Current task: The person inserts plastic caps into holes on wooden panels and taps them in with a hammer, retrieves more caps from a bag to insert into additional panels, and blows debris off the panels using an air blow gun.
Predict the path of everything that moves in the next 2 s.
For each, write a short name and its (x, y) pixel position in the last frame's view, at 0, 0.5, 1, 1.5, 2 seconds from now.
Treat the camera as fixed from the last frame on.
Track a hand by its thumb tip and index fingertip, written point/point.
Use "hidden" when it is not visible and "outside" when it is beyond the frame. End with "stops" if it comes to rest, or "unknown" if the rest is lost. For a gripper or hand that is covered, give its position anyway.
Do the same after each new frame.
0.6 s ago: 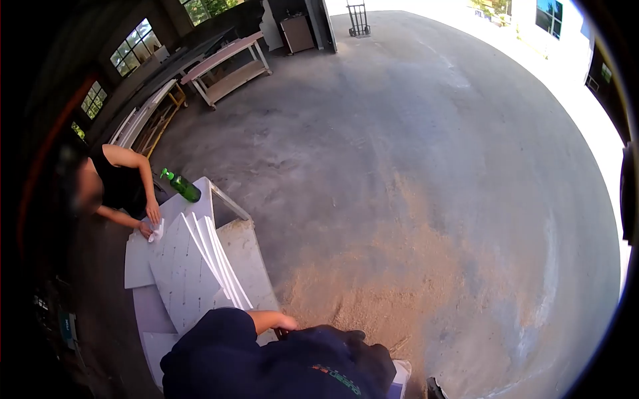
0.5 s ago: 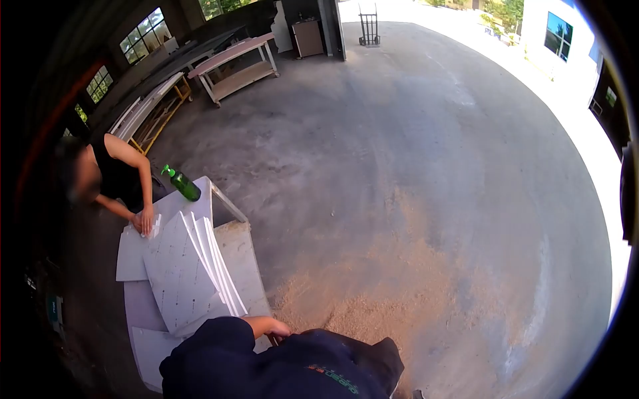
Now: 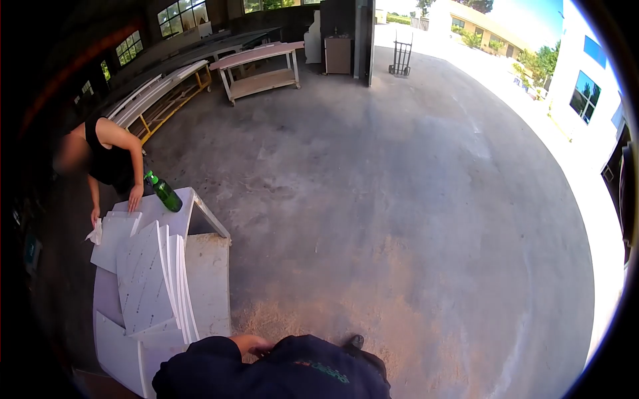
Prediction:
small flat white piece with dark patch: hidden hidden hidden (326, 100) (322, 75)
left hand: (278, 347)/(281, 352) (312, 250)/(313, 247) (317, 183)/(313, 184) (324, 101)/(324, 100) (316, 72)/(315, 72)
right hand: (391, 395)/(392, 395) (424, 243)/(425, 245) (411, 201)/(411, 204) (376, 84)/(375, 86) (369, 74)/(368, 76)

